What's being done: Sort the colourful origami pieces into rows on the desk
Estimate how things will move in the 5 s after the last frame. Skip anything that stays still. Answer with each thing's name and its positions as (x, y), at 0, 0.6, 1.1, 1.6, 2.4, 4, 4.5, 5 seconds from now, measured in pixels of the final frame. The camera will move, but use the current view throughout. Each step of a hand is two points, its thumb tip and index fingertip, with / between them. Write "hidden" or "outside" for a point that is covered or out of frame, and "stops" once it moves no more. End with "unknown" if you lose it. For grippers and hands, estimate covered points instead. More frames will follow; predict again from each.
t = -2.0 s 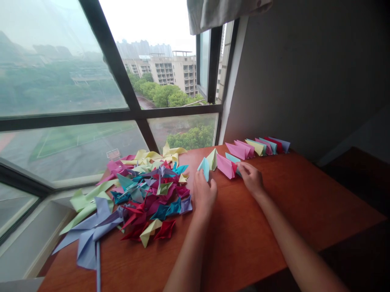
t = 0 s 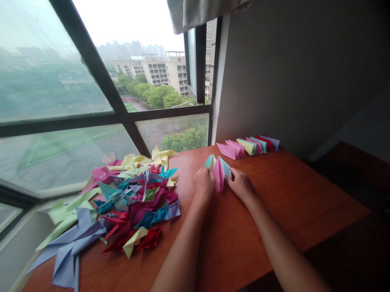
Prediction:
light blue paper plane: (208, 162) (209, 169) (198, 159) (204, 166) (210, 166) hidden hidden hidden
pale green paper plane: (212, 162) (214, 171) (206, 169) (211, 167) (218, 165) (106, 183) stops
pink and red paper planes: (218, 174) (216, 184) (213, 182) (215, 179) (215, 178) (114, 200) stops
light blue paper plane: (225, 168) (224, 182) (228, 182) (228, 181) (230, 183) (134, 168) stops
left hand: (210, 171)/(212, 174) (213, 188)/(212, 178) (202, 175)/(201, 167) (219, 186)/(213, 177) (205, 185)/(211, 177) (176, 195)/(181, 185) (239, 168)/(237, 153) (234, 155)/(232, 151)
right hand: (228, 175)/(227, 169) (225, 189)/(223, 181) (233, 188)/(232, 181) stops

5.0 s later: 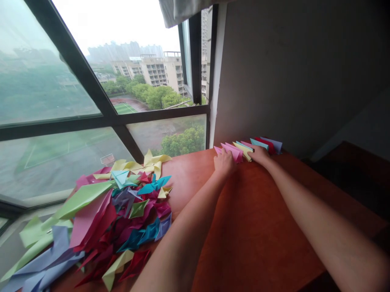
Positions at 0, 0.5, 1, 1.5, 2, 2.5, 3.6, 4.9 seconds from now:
pair of pink paper planes: (229, 152) (209, 177) (195, 192) (200, 193) (189, 191) (72, 199) (86, 213) (98, 193)
yellow paper plane: (244, 151) (227, 181) (217, 206) stops
light blue and pink paper planes: (250, 148) (226, 171) (226, 182) (222, 181) (228, 184) (180, 182) (109, 208) (99, 217)
left hand: (233, 160)/(231, 156) (216, 183)/(212, 183) (203, 198)/(191, 188) (199, 201)/(199, 206) (178, 200)/(182, 203) (17, 238)/(26, 228) (75, 227)/(74, 211) (200, 265)/(211, 262)
right hand: (248, 153)/(247, 151) (233, 175)/(230, 177) (242, 191)/(236, 178) (232, 190)/(232, 193) (236, 191)/(238, 200) (186, 194)/(182, 196) (123, 210)/(119, 204) (269, 145)/(269, 148)

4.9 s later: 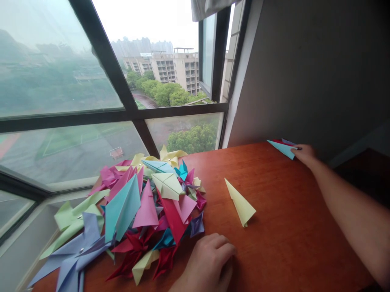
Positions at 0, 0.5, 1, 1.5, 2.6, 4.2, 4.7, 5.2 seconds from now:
yellow paper plane: (241, 204) (241, 204) (241, 204) (236, 202) (225, 227) hidden hidden hidden
blue, red and lavender paper planes: (285, 147) (270, 164) (254, 188) (251, 193) (252, 186) (144, 180) stops
left hand: (225, 264)/(238, 262) (225, 261)/(236, 261) (225, 257)/(237, 257) (248, 233)/(255, 220) (222, 252)/(229, 248) outside outside outside
right hand: (291, 147)/(291, 150) (283, 168)/(279, 167) (268, 193)/(264, 191) (268, 190)/(264, 186) (265, 195)/(260, 193) unknown

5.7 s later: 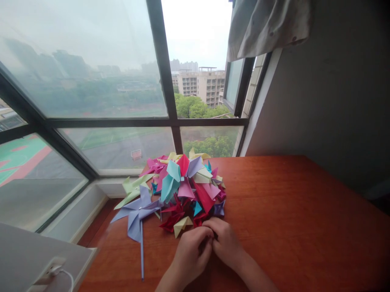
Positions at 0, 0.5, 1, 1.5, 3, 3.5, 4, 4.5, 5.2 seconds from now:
left hand: (209, 242)/(215, 244) (209, 246)/(219, 240) (208, 247)/(218, 242) (208, 246)/(219, 239) (223, 255)/(222, 253) (223, 254)/(231, 250) (220, 252)/(225, 250) (220, 251)/(224, 249) (220, 249)/(222, 248)
right hand: (211, 236)/(202, 233) (215, 235)/(205, 229) (213, 235)/(204, 231) (214, 234)/(205, 231) (216, 261)/(215, 263) (216, 259)/(211, 256) (218, 259)/(215, 258) stops

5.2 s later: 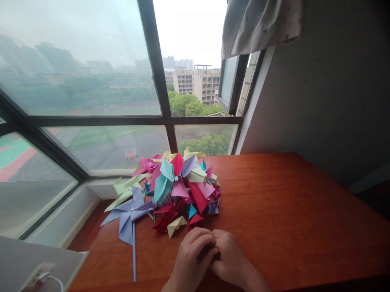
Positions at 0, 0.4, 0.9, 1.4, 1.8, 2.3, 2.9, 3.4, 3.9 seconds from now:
left hand: (214, 247)/(216, 247) (213, 265)/(214, 258) (210, 260)/(209, 259) (211, 263)/(210, 258) (205, 257)/(211, 255) (208, 257)/(211, 255) (208, 253)/(207, 257) (218, 266)/(225, 253) (218, 257)/(221, 254)
right hand: (212, 258)/(208, 259) (206, 268)/(203, 265) (201, 264)/(203, 268) (200, 264)/(201, 268) (202, 262)/(203, 266) (201, 261)/(203, 265) (202, 260)/(202, 261) (207, 264)/(201, 262) (208, 259)/(204, 262)

